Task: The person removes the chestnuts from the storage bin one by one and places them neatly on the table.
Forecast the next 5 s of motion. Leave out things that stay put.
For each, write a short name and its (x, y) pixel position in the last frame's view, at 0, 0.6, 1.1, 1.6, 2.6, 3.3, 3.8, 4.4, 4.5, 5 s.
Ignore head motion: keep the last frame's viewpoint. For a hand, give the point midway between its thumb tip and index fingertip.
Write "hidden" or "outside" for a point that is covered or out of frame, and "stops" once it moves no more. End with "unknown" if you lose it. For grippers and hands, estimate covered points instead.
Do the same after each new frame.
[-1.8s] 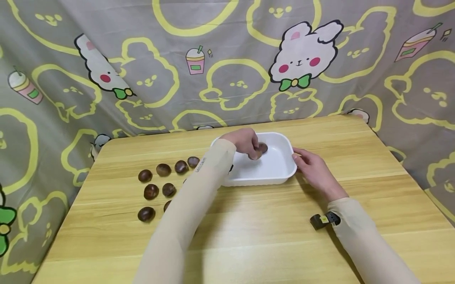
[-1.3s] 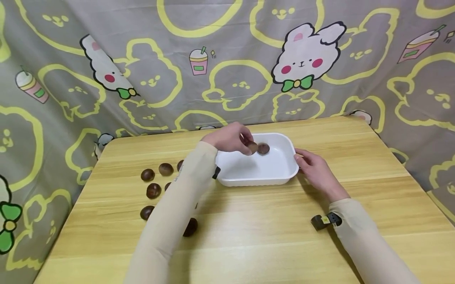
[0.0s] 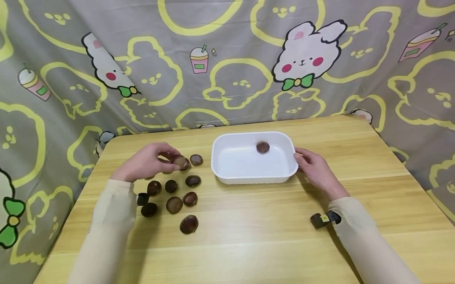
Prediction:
light brown chestnut: (181, 163) (147, 175) (136, 188) (136, 195) (140, 196) hidden hidden (138, 197) stops
left hand: (178, 162) (146, 175) (135, 189) (135, 197) (138, 193) (172, 148) (219, 131) (253, 133) (256, 137) (264, 147)

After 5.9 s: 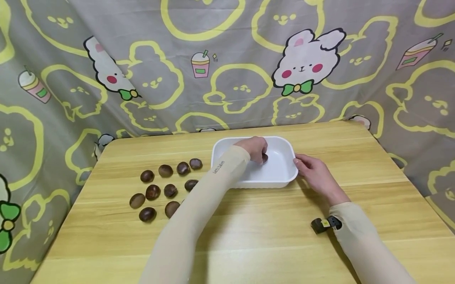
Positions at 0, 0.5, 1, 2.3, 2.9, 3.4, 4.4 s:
dark brown chestnut: (264, 158) (264, 159) (263, 154) (203, 157) (161, 184) (139, 206) (131, 227)
left hand: (263, 161) (264, 161) (264, 157) (205, 160) (162, 187) (140, 210) (129, 232)

